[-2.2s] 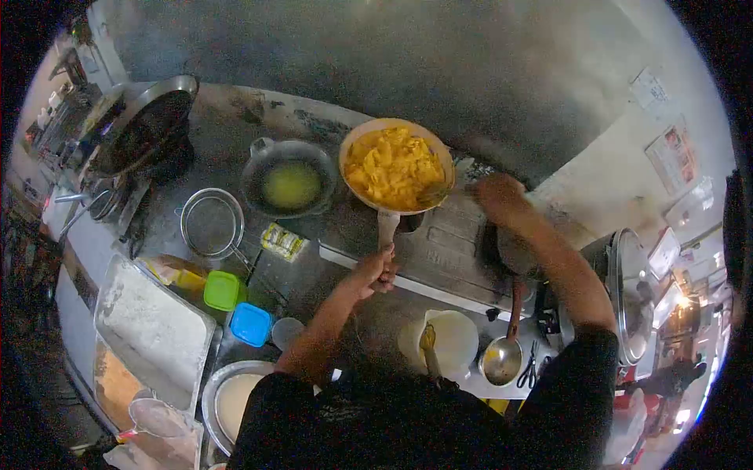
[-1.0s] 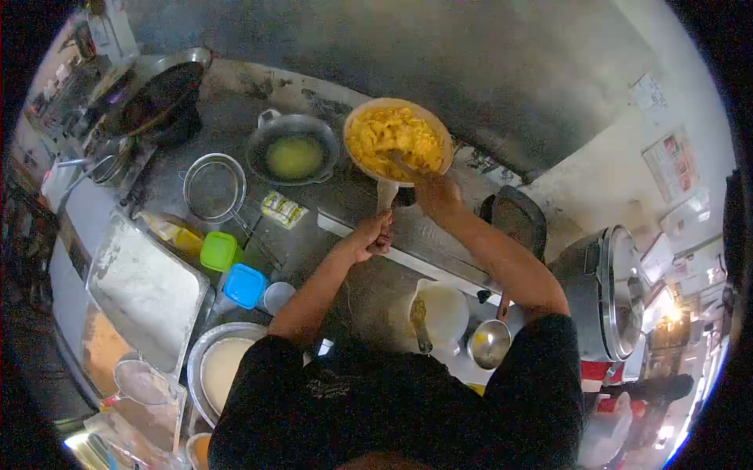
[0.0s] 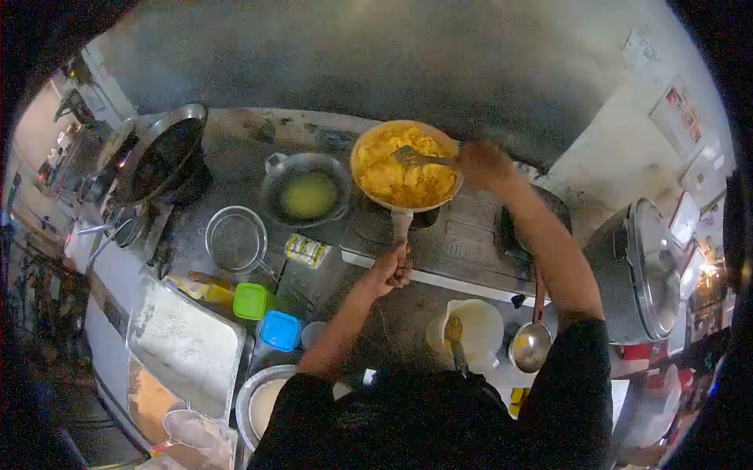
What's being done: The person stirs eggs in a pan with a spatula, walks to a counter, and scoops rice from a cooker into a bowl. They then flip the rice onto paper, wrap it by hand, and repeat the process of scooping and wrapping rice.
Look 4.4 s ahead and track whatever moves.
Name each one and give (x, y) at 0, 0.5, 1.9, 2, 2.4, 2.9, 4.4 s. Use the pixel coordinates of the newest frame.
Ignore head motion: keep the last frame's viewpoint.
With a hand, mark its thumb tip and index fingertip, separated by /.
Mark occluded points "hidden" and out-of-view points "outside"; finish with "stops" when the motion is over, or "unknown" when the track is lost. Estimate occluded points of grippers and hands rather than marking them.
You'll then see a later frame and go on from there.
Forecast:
metal spatula: (421, 159) (454, 140) (399, 145) (406, 146) (432, 180) (451, 214) (489, 424)
left hand: (402, 241)/(405, 254) (407, 244)/(410, 257) (413, 245)/(413, 257) (411, 244)/(412, 257) (400, 244)/(407, 252) (349, 387)/(351, 369) outside
right hand: (458, 177)/(453, 169) (488, 135)/(495, 136) (415, 173)/(413, 166) (434, 169)/(431, 163) (466, 207)/(462, 198) (473, 241)/(474, 204) (382, 466)/(378, 456)

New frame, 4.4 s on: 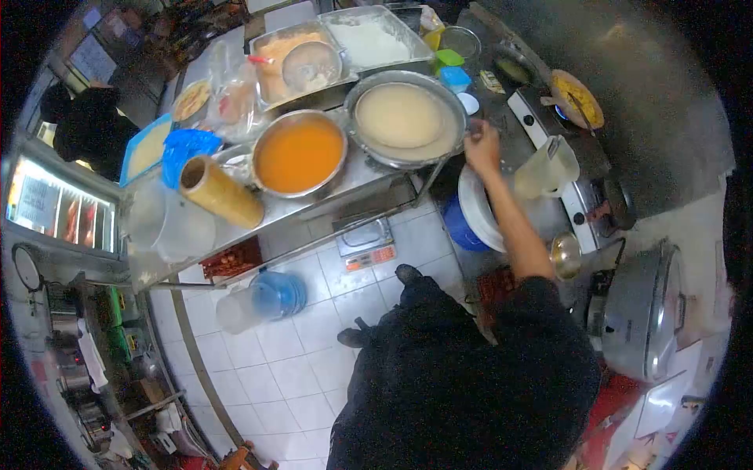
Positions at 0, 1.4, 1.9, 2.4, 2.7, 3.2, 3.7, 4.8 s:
small white bowl: hidden (82, 329) (82, 329) (82, 329) (82, 329) (83, 325) (76, 364) (75, 362)
white rice paddle: hidden hidden hidden hidden (38, 345) (51, 312) (55, 326) (56, 325)
left hand: (314, 413)/(319, 411) (278, 427)/(282, 425) (248, 434)/(254, 434) (172, 408)/(177, 410) (82, 360)/(79, 360) (84, 323)/(80, 325) (72, 371)/(76, 369) (71, 370)/(76, 367)
right hand: (467, 136)/(475, 125) (190, 211)/(198, 192) (83, 410)/(79, 409) (61, 390)/(59, 392) (51, 351)/(50, 351) (55, 308)/(56, 306) (55, 319)/(56, 317) (58, 318)/(58, 317)

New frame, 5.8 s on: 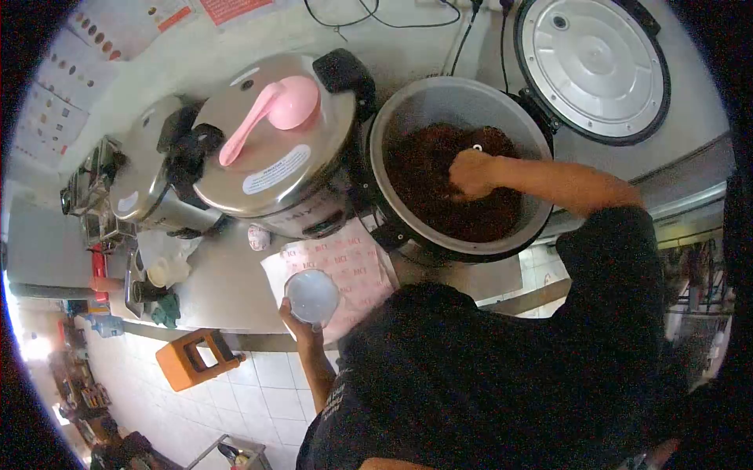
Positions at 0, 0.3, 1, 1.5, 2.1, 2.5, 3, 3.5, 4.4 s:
small white bowl: (312, 296) (314, 275) (464, 141) (458, 143) (384, 173) (403, 159) (460, 161) (470, 158) (422, 215)
white rice paddle: (464, 179) (476, 204) (483, 149) (477, 149) (447, 160) (480, 210) (470, 142) (469, 145) hidden
molded portion of red rice: hidden hidden hidden hidden (384, 169) (398, 155) (452, 153) (446, 164) (431, 187)
left hand: (282, 301)/(295, 282) (274, 274)/(298, 255) (449, 111)/(476, 116) (441, 102)/(470, 115) (334, 143)/(374, 136) (357, 134)/(400, 129) (433, 134)/(466, 140) (433, 121)/(474, 130) (355, 198)/(408, 180)
right hand: (458, 198)/(469, 183) (470, 214)/(485, 204) (509, 199)/(506, 182) (512, 145)/(528, 165) (455, 184)/(453, 178) (484, 201)/(512, 199) (508, 184)/(503, 156) (496, 159)/(504, 172) (515, 179)/(487, 158)

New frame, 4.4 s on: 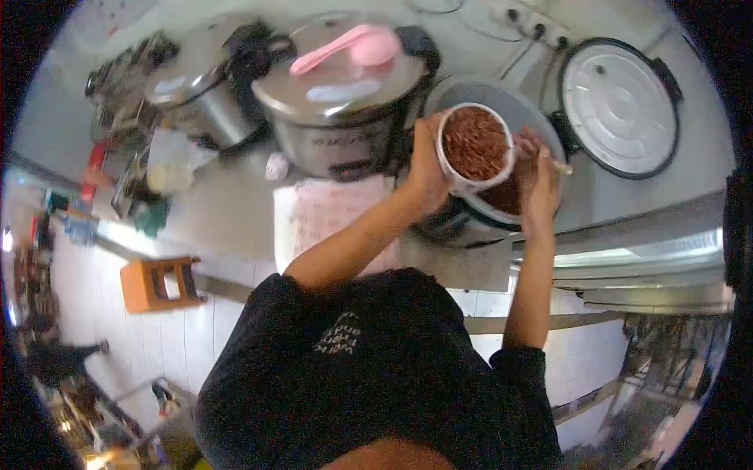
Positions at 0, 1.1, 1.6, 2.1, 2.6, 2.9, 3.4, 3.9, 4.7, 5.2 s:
small white bowl: (475, 147) (411, 249) (417, 251) stops
pink printed wrapping paper sheet: (335, 211) (335, 211) (329, 230) (331, 234) (332, 219) (330, 217) (335, 242) (337, 229) (330, 232) (302, 236)
molded portion of red rice: (475, 143) (338, 229) (338, 229) hidden hidden hidden hidden hidden hidden hidden
left hand: (428, 115)/(470, 118) (299, 257)/(302, 252) (297, 260)/(296, 247) (299, 227)/(295, 227) (342, 247)/(343, 231) (341, 245)/(342, 232) (339, 249)/(341, 234) (325, 227)/(324, 219) (333, 242)/(332, 223) (305, 255)/(300, 220)
right hand: (546, 148)/(526, 133) (390, 255)/(404, 232) (367, 274)/(363, 261) (373, 239)/(378, 235) (351, 213)/(350, 194) (347, 210)/(347, 198) (352, 254)/(347, 241) (359, 225)/(363, 221) (338, 228)/(347, 220) (321, 214)/(323, 208)

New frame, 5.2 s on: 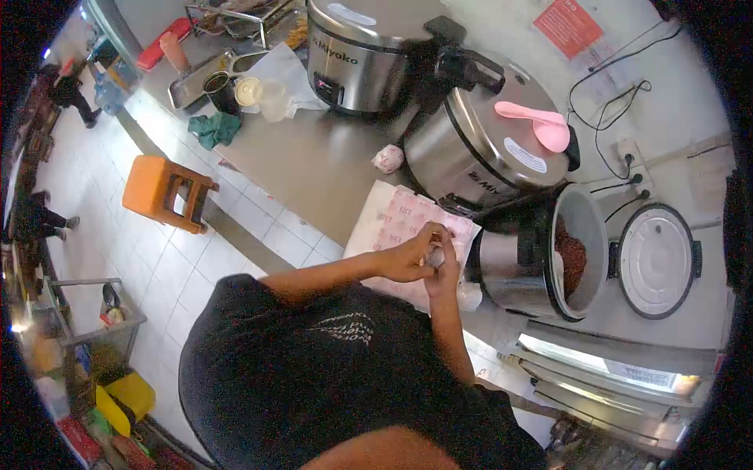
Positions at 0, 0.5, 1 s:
pink printed wrapping paper sheet: (435, 255) (398, 212) (366, 158)
left hand: (433, 274)/(446, 242) (407, 210)/(395, 191) (376, 151)/(362, 147)
right hand: (446, 239)/(439, 230) (384, 254)/(415, 217) (459, 292)/(481, 286)

